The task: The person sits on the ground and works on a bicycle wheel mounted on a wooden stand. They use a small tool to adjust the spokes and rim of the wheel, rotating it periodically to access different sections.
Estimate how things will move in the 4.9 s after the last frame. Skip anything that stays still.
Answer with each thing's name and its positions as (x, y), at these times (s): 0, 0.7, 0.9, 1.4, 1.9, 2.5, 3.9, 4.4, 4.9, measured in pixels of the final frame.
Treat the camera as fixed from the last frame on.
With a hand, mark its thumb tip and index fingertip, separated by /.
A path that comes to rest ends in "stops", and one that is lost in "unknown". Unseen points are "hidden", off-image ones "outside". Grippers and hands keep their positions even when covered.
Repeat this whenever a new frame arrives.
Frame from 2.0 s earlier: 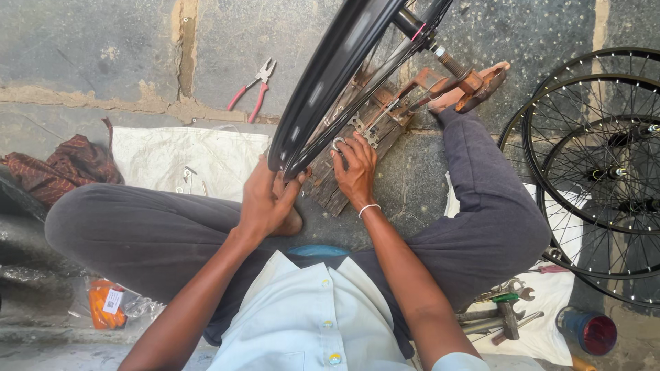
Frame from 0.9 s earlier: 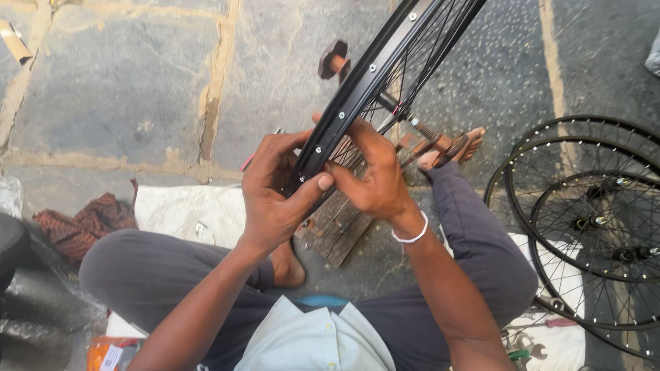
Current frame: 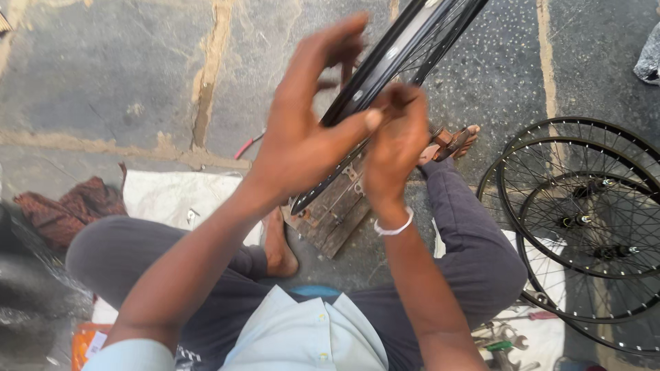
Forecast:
black spoked bicycle wheel: (387, 77) (380, 99) (395, 107) (411, 104) (411, 103) (410, 103) (399, 98) (388, 102) (382, 98)
small round metal spoke wrench: hidden (367, 219) (370, 216) (360, 219) (358, 218) (326, 215) hidden hidden hidden
left hand: (376, 116)/(359, 19) (312, 164)/(312, 164) (323, 164)/(313, 162) (326, 164)/(315, 161) (326, 163)/(315, 161) (329, 164)/(318, 164) (296, 139)/(291, 137) (290, 210)/(286, 198) (304, 210)/(295, 190)
right hand: (373, 110)/(385, 96) (367, 219)/(367, 223) (371, 217)/(370, 223) (361, 218)/(361, 224) (358, 218)/(359, 223) (322, 220)/(327, 221) (336, 190)/(343, 184) stops

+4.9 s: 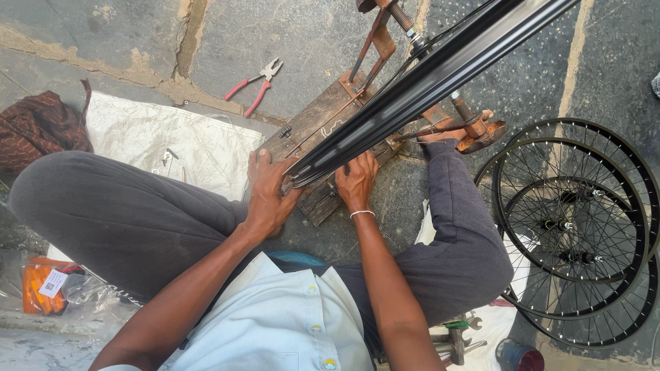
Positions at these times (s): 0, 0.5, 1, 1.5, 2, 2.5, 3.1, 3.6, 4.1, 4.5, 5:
black spoked bicycle wheel: (425, 74) (424, 75) (429, 70) (425, 73) (422, 78) (481, 77) (485, 86) (514, 71) (395, 66) (375, 72) (371, 74)
small round metal spoke wrench: hidden hidden hidden hidden hidden hidden hidden (502, 115) (328, 160) (324, 155) (323, 156)
left hand: (304, 183)/(299, 159) (311, 185)/(298, 163) (358, 165)/(341, 113) (300, 186)/(299, 161) (304, 196)/(295, 153) (367, 181)/(355, 139) (386, 182)/(381, 126) (417, 137)/(411, 60) (245, 136)/(254, 142) (264, 168)/(252, 151) (273, 168)/(242, 151)
right hand: (341, 161)/(345, 151) (340, 159)/(345, 149) (338, 164)/(348, 148) (341, 157)/(344, 148) (320, 181)/(325, 167) (367, 166)/(389, 128) (370, 163)/(394, 145) (474, 140)/(483, 133) (323, 168)/(328, 161) (318, 161)/(323, 155) (318, 162)/(322, 156)

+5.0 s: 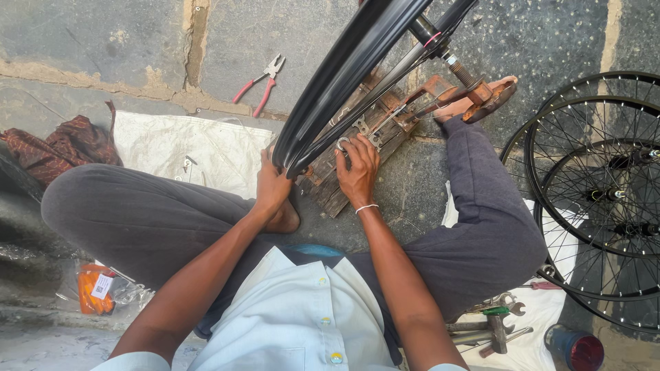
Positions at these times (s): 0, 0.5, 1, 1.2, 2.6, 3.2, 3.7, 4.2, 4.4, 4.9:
black spoked bicycle wheel: (384, 52) (382, 52) (383, 53) (382, 53) (384, 51) (426, 36) (462, 41) (471, 66) (445, 65) (402, 33)
small round metal spoke wrench: (343, 144) (343, 145) (343, 145) (342, 146) (341, 144) hidden hidden hidden (442, 69) (349, 153)
left hand: (295, 162)/(266, 149) (313, 171)/(303, 154) (313, 170)/(305, 156) (312, 170)/(305, 158) (298, 178)/(286, 159) (327, 163)/(296, 92) (353, 159)/(334, 100) (398, 127)/(377, 11) (418, 75)/outside (256, 147)/(271, 152)
right hand: (339, 151)/(343, 144) (337, 152)/(341, 143) (337, 153)/(341, 145) (338, 152)/(341, 145) (335, 152)/(340, 143) (325, 133)/(332, 103) (352, 141)/(382, 86) (374, 99)/(401, 65) (425, 93)/(445, 74) (343, 164)/(348, 155)

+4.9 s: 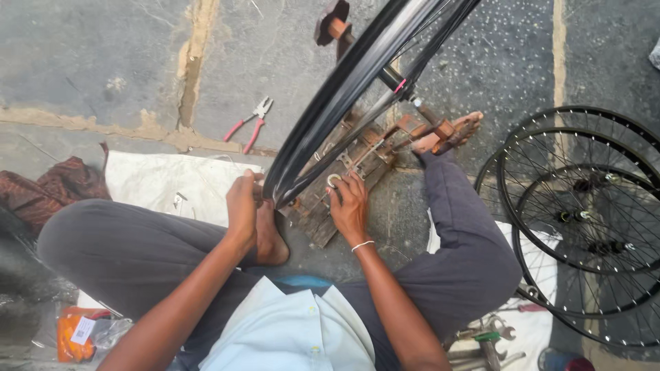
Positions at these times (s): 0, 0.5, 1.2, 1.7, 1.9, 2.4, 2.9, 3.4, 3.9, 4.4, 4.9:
black spoked bicycle wheel: (373, 74) (374, 79) (373, 84) (372, 81) (368, 77) (371, 87) (377, 76) (383, 73) (407, 77) (415, 79) (415, 89)
small round metal spoke wrench: (334, 180) (329, 175) (330, 176) (329, 176) (329, 177) (330, 177) (325, 179) (334, 168) (355, 142) (378, 171) (392, 189)
left hand: (246, 179)/(261, 183) (285, 198)/(288, 194) (302, 199)/(290, 185) (291, 194)/(277, 187) (344, 136)/(309, 81) (296, 198)/(285, 178) (286, 208)/(274, 185) (316, 185)/(293, 133) (338, 177)/(316, 121) (344, 182)/(325, 126) (370, 164)/(361, 98)
right hand: (329, 191)/(333, 183) (326, 183)/(329, 175) (325, 183)/(328, 176) (324, 183)/(328, 176) (327, 183)/(329, 175) (327, 184)/(330, 177) (320, 189)/(324, 178) (310, 164)/(318, 133) (349, 145)/(346, 118) (330, 143)/(351, 120) (349, 152)/(374, 117)

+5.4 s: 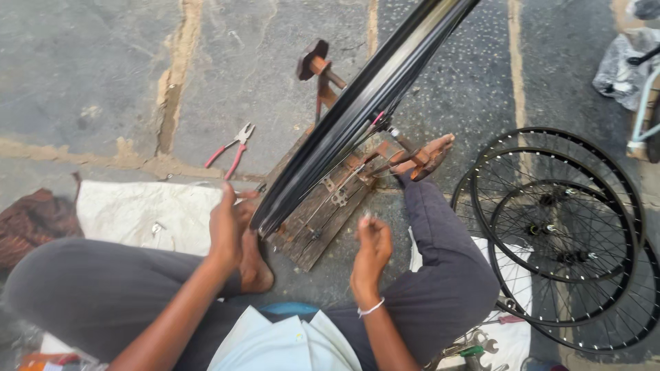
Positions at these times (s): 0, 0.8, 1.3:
black spoked bicycle wheel: (366, 108) (388, 110) (390, 110)
small round metal spoke wrench: (367, 214) (334, 227) (336, 228)
left hand: (233, 177)/(239, 177) (306, 171)/(288, 179) (306, 170)/(289, 179)
right hand: (365, 220)/(366, 219) (332, 230)/(333, 233) (334, 231)/(336, 233)

